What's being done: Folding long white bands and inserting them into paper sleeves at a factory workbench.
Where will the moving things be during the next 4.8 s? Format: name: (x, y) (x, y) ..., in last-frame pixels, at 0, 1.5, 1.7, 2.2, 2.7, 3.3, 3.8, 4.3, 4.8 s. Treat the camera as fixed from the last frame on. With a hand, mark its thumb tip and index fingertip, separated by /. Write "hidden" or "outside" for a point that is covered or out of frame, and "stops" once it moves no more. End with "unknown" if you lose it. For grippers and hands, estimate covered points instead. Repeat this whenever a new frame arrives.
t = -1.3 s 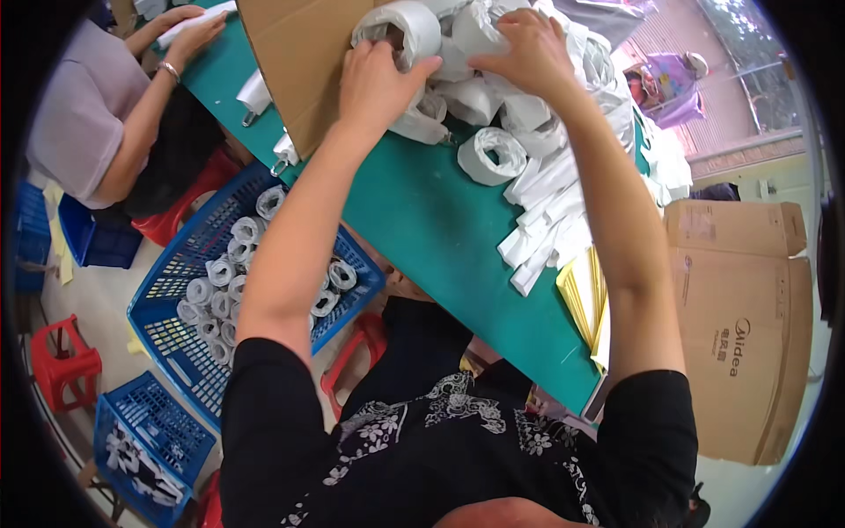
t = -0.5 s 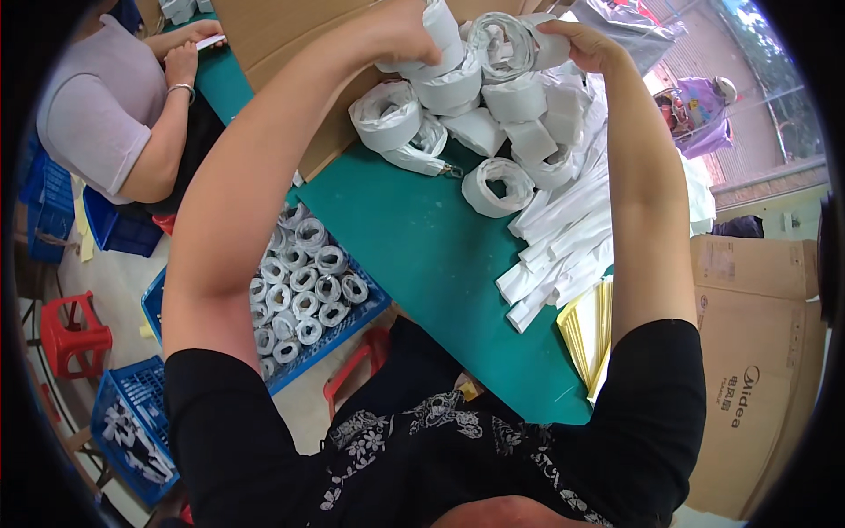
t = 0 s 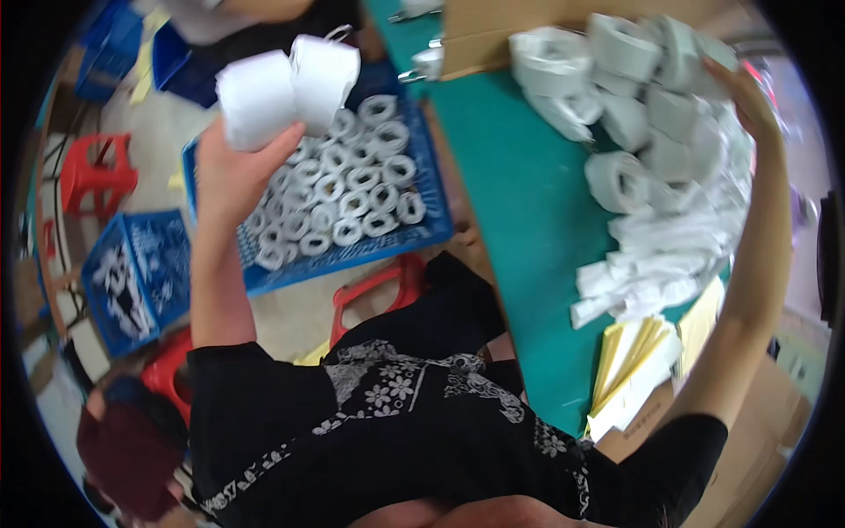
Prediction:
bunch of rolled white bands: (288, 90) (375, 114) stops
bunch of rolled white bands: (689, 55) (746, 164) (355, 268) (355, 222) (359, 196) (358, 172) stops
bunch of rolled white bands: (554, 73) (554, 73) (554, 73) (554, 73) (554, 73) (557, 69) (580, 91) (337, 122) (387, 212)
bunch of rolled white bands: (623, 50) (623, 50) (623, 50) (623, 50) (623, 50) (611, 55) (608, 49) (707, 122) (576, 268)
left hand: (293, 135)/(280, 105) (389, 194)/(393, 180) (304, 286)/(357, 226) (351, 225)/(356, 217) (361, 193)/(365, 195) (535, 80)/(529, 45) (540, 124)/(563, 110) (329, 154)/(331, 131) (393, 229)/(394, 228)
right hand: (708, 63)/(699, 59) (725, 214)/(726, 176) (406, 306)/(400, 292) (342, 266)/(326, 248) (607, 240)/(614, 217) (597, 62)/(608, 23) (618, 98)/(634, 79) (719, 172)/(741, 85) (539, 298)/(550, 266)

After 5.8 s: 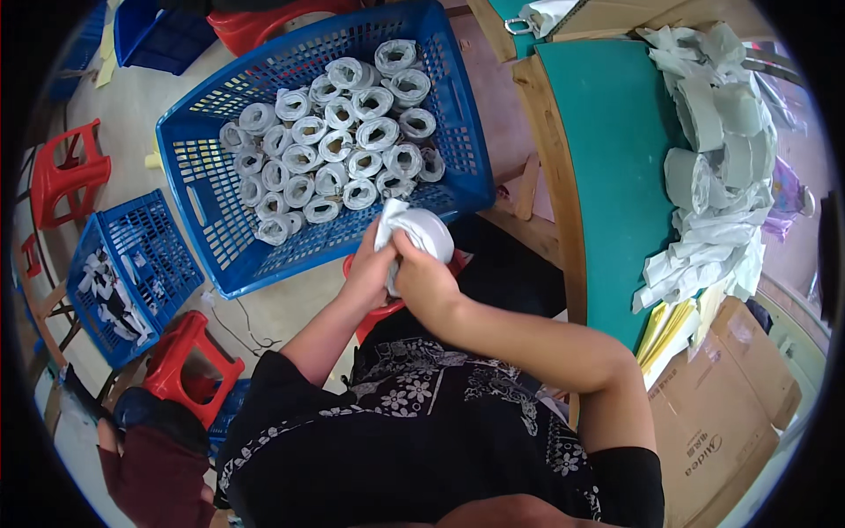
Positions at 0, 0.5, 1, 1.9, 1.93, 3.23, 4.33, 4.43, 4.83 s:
bunch of rolled white bands: (415, 240) (412, 126) (440, 157) (434, 167) (441, 167) hidden (432, 167) stops
bunch of rolled white bands: hidden hidden hidden (696, 114) (696, 114) (696, 114) (708, 102) (692, 98) (695, 135)
rolled white band: hidden hidden hidden hidden hidden hidden (722, 144) (720, 143) (688, 249)
rolled white band: hidden hidden hidden hidden hidden hidden (737, 154) (737, 154) (700, 285)
left hand: (404, 236)/(398, 214) (407, 124)/(389, 114) (430, 157)/(421, 140) (437, 180)/(427, 168) (439, 178)/(426, 169) (440, 204)/(444, 191) (698, 100)/(718, 96) (685, 104)/(703, 95) (665, 118)/(683, 134)
right hand: (417, 289)/(412, 270) (566, 277)/(576, 254) (575, 250)/(599, 222) (563, 253)/(586, 222) (564, 252)/(587, 222) (552, 252)/(576, 215) (723, 177)/(731, 169) (729, 179)/(740, 165) (692, 314)/(708, 299)

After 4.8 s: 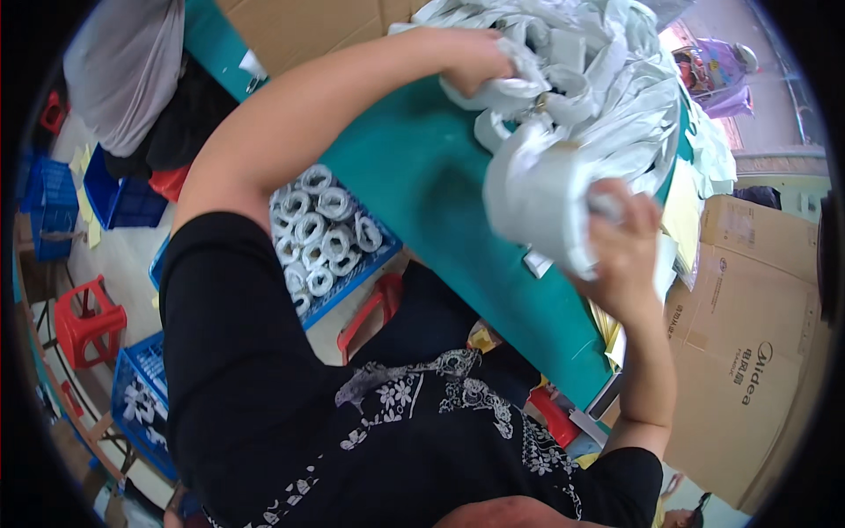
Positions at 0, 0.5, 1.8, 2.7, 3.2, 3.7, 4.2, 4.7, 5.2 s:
bunch of rolled white bands: (502, 79) (382, 108) (339, 273) (321, 255) (321, 255) hidden hidden hidden hidden
rolled white band: (518, 185) (471, 217) (508, 222) (439, 231) (338, 315) (364, 265) (359, 260) (339, 257) (345, 256)
rolled white band: (561, 209) (512, 222) (573, 243) (525, 257) (327, 338) (506, 245) (508, 259) (480, 260) (298, 246)
left hand: (466, 88)/(499, 86) (339, 107)/(351, 61) (332, 288)/(338, 284) (351, 293)/(351, 263) (315, 309)/(320, 286) (346, 256)/(348, 266) (356, 272)/(351, 249) (364, 260)/(364, 241) (292, 274)/(294, 263)
right hand: (578, 242)/(575, 217) (513, 266)/(506, 245) (542, 283)/(529, 244) (488, 285)/(478, 244) (350, 337)/(342, 327) (436, 295)/(452, 268) (439, 290)/(466, 278) (435, 288)/(425, 266) (309, 267)/(286, 247)

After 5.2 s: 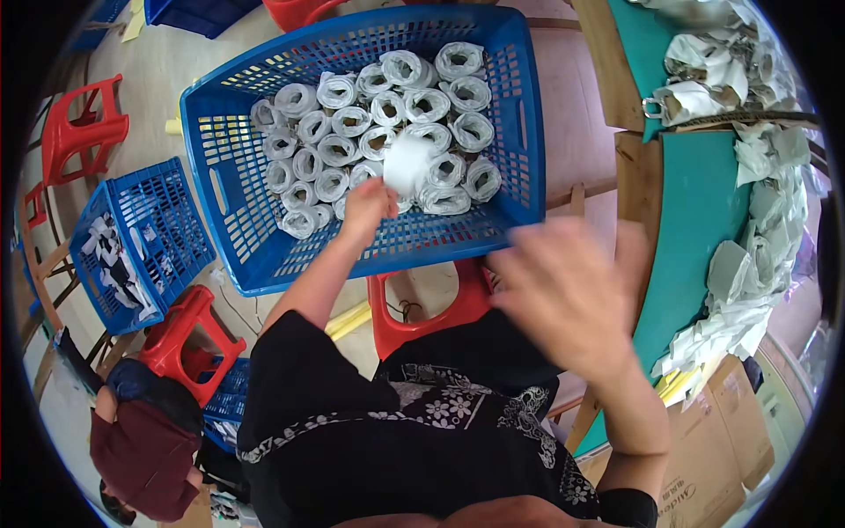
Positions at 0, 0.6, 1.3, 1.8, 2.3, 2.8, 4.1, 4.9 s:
rolled white band: (409, 161) (406, 138) (427, 139) stops
rolled white band: (378, 143) (378, 143) (378, 143) (355, 120) (370, 71) (376, 73) hidden hidden
bunch of rolled white bands: (730, 271) hidden hidden hidden hidden hidden (701, 207) (749, 170)
bunch of rolled white bands: hidden hidden hidden hidden hidden hidden (788, 270) (812, 310)
left hand: (386, 194)/(393, 178) (398, 128)/(376, 128) (416, 144)/(404, 135) (372, 126)/(358, 122) (386, 76)/(379, 75) (395, 87)/(391, 80) (707, 267)/(725, 257) (753, 204)/(755, 201)
right hand: (528, 292)/(525, 256) (650, 250)/(689, 206) (651, 253)/(689, 208) (656, 253)/(696, 208) (652, 262)/(695, 216) (651, 262)/(695, 216) (767, 297)/(774, 291) (812, 312)/(813, 298)

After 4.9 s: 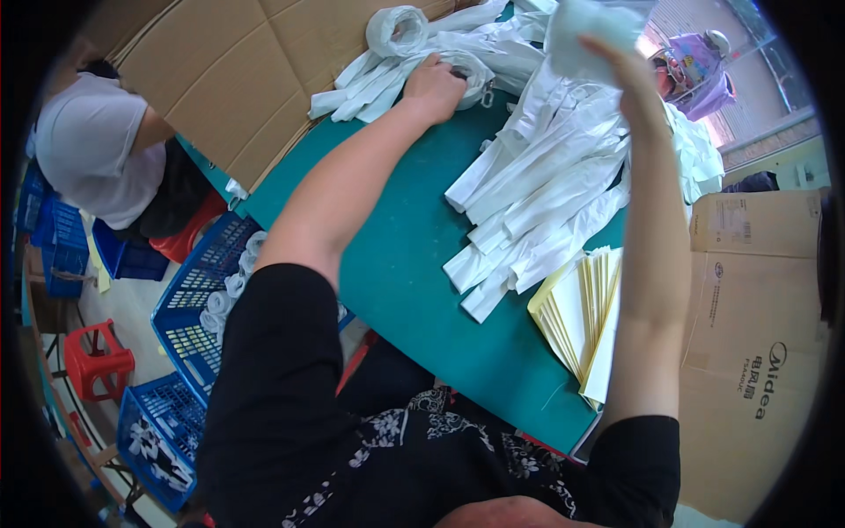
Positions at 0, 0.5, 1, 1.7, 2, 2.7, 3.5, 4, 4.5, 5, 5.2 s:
bunch of rolled white bands: (462, 78) (144, 298) (241, 277) (238, 264) stops
bunch of rolled white bands: (594, 37) (379, 182) (402, 198) (401, 194) (237, 316) (269, 300) (297, 275) (261, 282) stops
rolled white band: (397, 30) hidden hidden hidden hidden hidden hidden hidden (394, 29) (165, 300) (246, 366)
left hand: (446, 99)/(450, 93) (166, 313)/(159, 306) (251, 282)/(251, 284) (253, 269)/(243, 262) (234, 345)/(239, 313) (266, 309)/(266, 310) (291, 273)/(295, 294) (304, 297)/(295, 286) (398, 27)/(379, 7) (169, 316)/(159, 307) (245, 370)/(235, 370)
right hand: (586, 39)/(589, 34) (395, 212)/(383, 195) (420, 235)/(402, 202) (412, 232)/(402, 201) (263, 333)/(267, 329) (321, 269)/(295, 219) (344, 263)/(316, 208) (312, 262)/(310, 209) (365, 349)/(338, 307) (369, 327)/(343, 280) (339, 290)/(309, 242)

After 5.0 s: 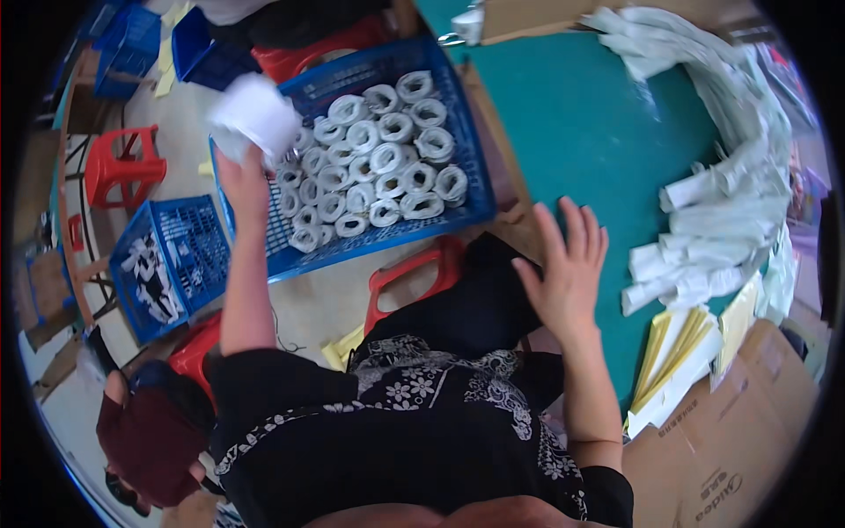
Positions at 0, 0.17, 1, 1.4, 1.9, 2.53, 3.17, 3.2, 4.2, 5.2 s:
rolled white band: (253, 119) (303, 222) (380, 176) (404, 164) (391, 175) (369, 177) hidden hidden hidden hidden
pile of long white bands: (726, 198) (726, 198) (726, 198) (726, 198) (726, 198) (726, 198) (726, 198) (726, 198) (739, 214) (699, 165)
left hand: (252, 141)/(240, 126) (302, 228)/(289, 224) (371, 172)/(365, 159) (393, 163)/(398, 151) (381, 173)/(384, 157) (363, 182)/(352, 174) (481, 277)/(498, 253) (507, 271)/(530, 251) (752, 85)/(744, 59) (697, 93)/(677, 83)
right hand: (529, 264)/(545, 207) (522, 211)/(531, 144) (533, 195)/(549, 137) (534, 191)/(551, 135) (533, 190)/(548, 135) (542, 197)/(554, 137) (535, 194)/(559, 154) (542, 193)/(569, 160) (735, 276)/(714, 263) (706, 198)/(686, 190)

